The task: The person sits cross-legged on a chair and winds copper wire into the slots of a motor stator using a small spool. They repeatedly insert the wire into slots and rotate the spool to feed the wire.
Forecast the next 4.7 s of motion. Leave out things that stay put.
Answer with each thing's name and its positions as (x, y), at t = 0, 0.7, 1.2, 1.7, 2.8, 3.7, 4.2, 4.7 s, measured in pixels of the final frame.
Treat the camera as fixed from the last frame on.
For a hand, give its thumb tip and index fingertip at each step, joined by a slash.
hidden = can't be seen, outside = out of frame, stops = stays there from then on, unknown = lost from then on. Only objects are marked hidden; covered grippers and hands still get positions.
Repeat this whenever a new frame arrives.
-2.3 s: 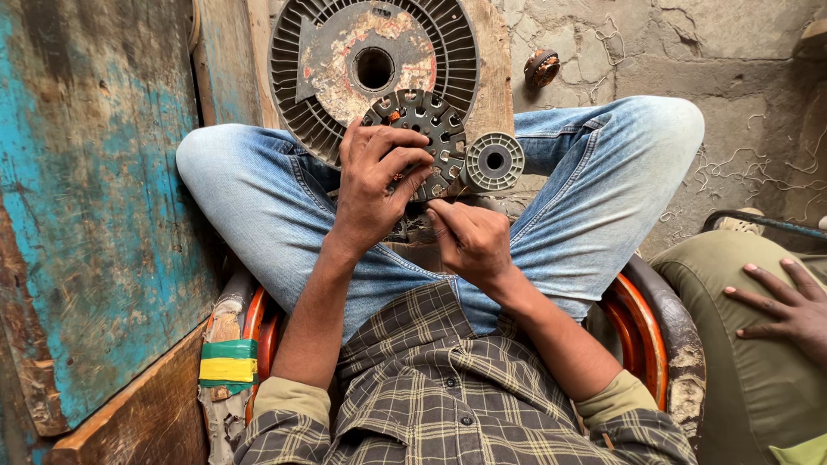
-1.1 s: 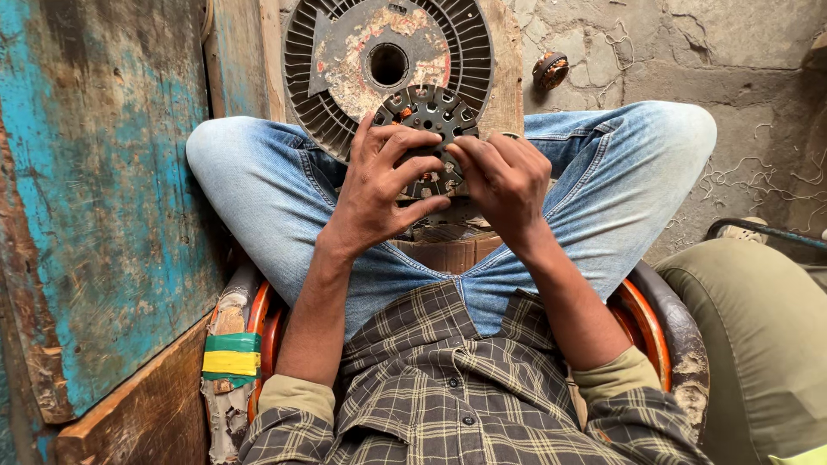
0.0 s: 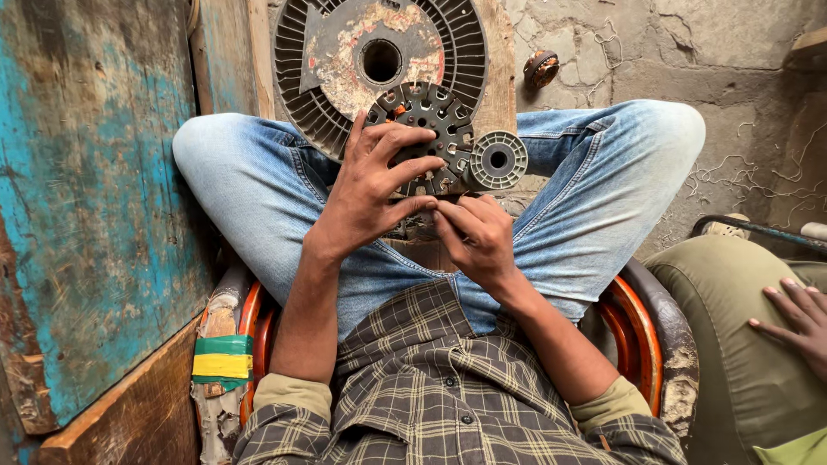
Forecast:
thin copper wire: (437, 203) (445, 137) (456, 178) (443, 186) (432, 153) (527, 100) (533, 94) hidden
left hand: (432, 209)/(441, 165) (432, 209)/(436, 163) (432, 202)/(440, 167) (430, 203)/(438, 166) (431, 197)/(421, 174) (431, 163)/(422, 162) (431, 164)/(422, 163) (443, 159)/(433, 160)
right hand: (437, 216)/(437, 205) (446, 140)/(456, 135) (459, 181)/(469, 176) (433, 191)/(447, 195) (432, 164)/(439, 154) (525, 104)/(527, 96) (547, 101)/(550, 85) (613, 119)/(588, 116)

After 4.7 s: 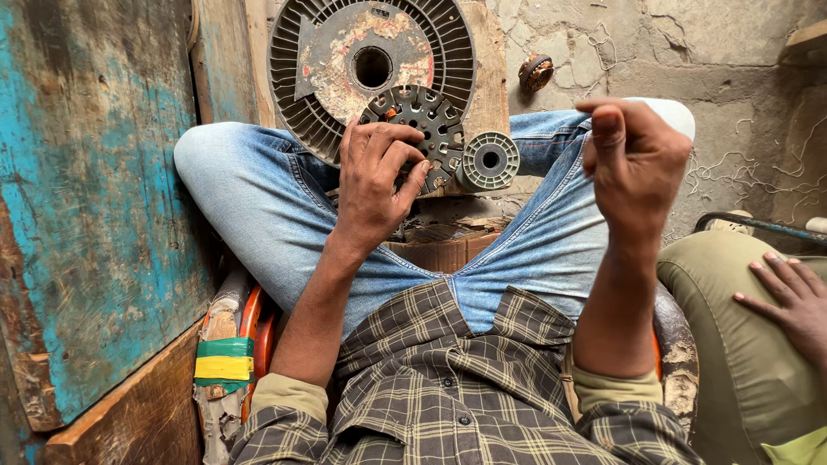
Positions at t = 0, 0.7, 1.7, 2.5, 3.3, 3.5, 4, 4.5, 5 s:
thin copper wire: hidden hidden hidden (452, 159) (445, 179) (454, 180) (440, 192) (430, 197) (443, 165)
left hand: (438, 157)/(427, 158) (427, 166)/(418, 166) (443, 161)/(433, 159) (443, 165)/(436, 154) (443, 201)/(437, 163) (440, 198)/(435, 166) (429, 210)/(432, 156) stops
right hand: (602, 111)/(578, 110) (769, 80)/(801, 73) unknown

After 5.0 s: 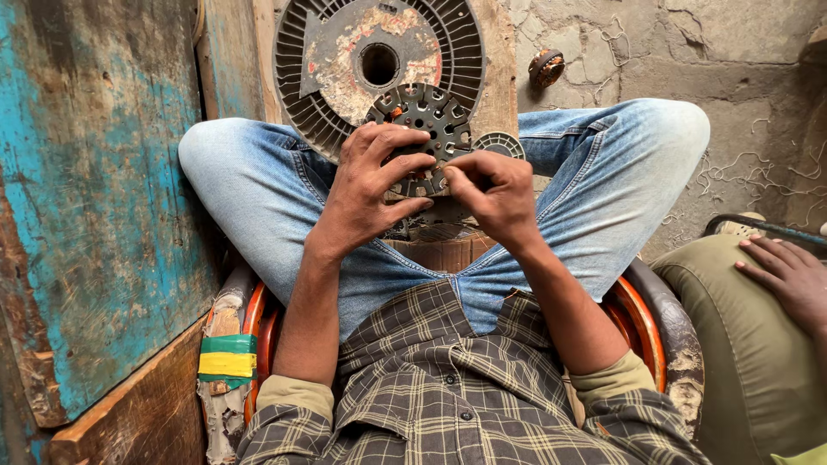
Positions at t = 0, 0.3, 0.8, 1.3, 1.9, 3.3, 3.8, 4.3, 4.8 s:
thin copper wire: (445, 165) (432, 128) (462, 148) (457, 175) (436, 197) (445, 185) (442, 193) (438, 141) (455, 170)
right hand: (447, 171)/(445, 169) (436, 133)/(439, 127) (466, 153)/(469, 144) (463, 186)/(464, 178) (440, 202)/(441, 194) (437, 195)/(450, 192) (445, 196)/(446, 190) (443, 139)/(452, 134) (461, 177)/(463, 165)

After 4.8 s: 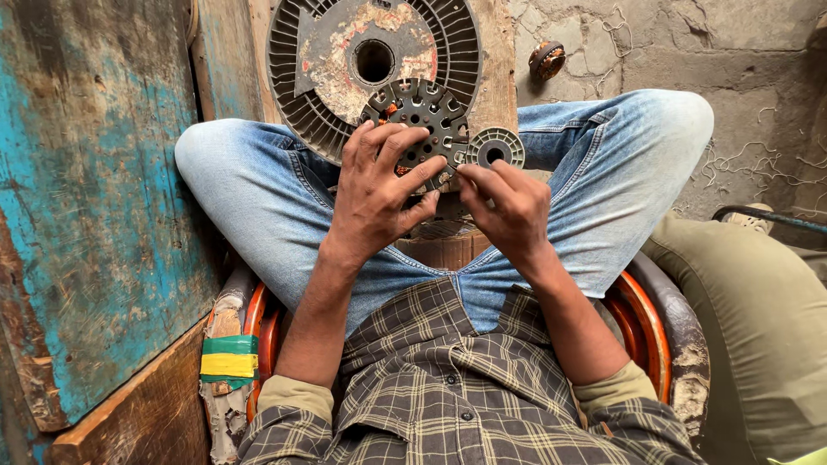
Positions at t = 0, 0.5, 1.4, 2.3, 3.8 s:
thin copper wire: (456, 171) (448, 188) (453, 144) (440, 195) (439, 196)
right hand: (462, 178)/(464, 165) (442, 196)/(455, 195) (456, 148)/(470, 146) (438, 205)/(444, 201) (437, 205)/(443, 204)

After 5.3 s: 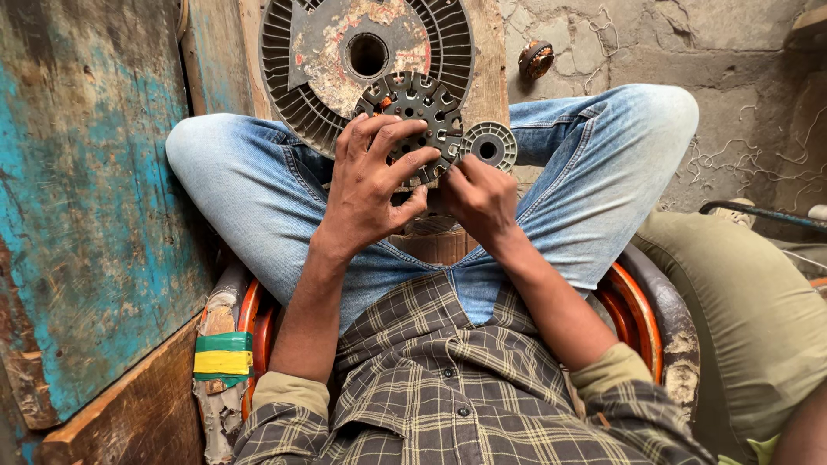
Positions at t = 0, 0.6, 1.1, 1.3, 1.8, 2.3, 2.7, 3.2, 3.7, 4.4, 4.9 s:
thin copper wire: (447, 168) (432, 163) (447, 152) (454, 160) (445, 176) (438, 180) (442, 133) (469, 151) (454, 175) (429, 195) (435, 157)
right hand: (440, 177)/(447, 167) (435, 170)/(439, 163) (448, 153)/(460, 146) (454, 169)/(458, 157) (443, 183)/(450, 182) (441, 181)/(441, 170) (447, 132)/(455, 129) (480, 151)/(472, 154) (456, 180)/(462, 172) (429, 201)/(434, 198) (436, 166)/(444, 158)

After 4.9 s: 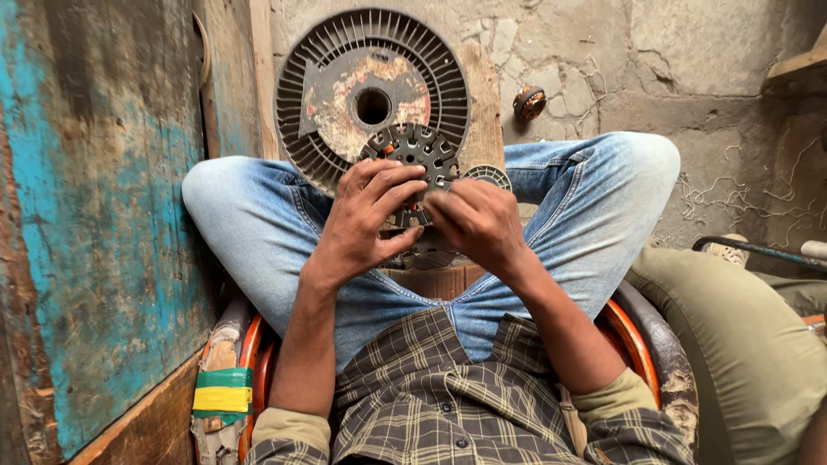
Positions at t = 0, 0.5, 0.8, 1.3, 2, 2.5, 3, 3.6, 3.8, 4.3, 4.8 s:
thin copper wire: (426, 198) (440, 189) (447, 206) (439, 212) (422, 185) (441, 202) (433, 212) (427, 218) (424, 190) (443, 173) (462, 177)
left hand: (417, 233)/(422, 187) (421, 228)/(424, 193) (419, 226)/(421, 195) (421, 230)/(424, 199) (423, 238)/(421, 188) (420, 228)/(424, 195) (421, 228)/(425, 196) (422, 232)/(427, 195) (423, 232)/(420, 193) (422, 229)/(426, 192) (436, 189)/(427, 176)
right hand: (427, 206)/(435, 199) (440, 195)/(448, 189) (448, 215)/(448, 206) (433, 218)/(439, 213) (419, 197)/(429, 191) (443, 204)/(451, 196) (427, 221)/(435, 219) (427, 225)/(429, 219) (426, 197)/(429, 188) (447, 180)/(448, 168) (463, 193)/(467, 168)

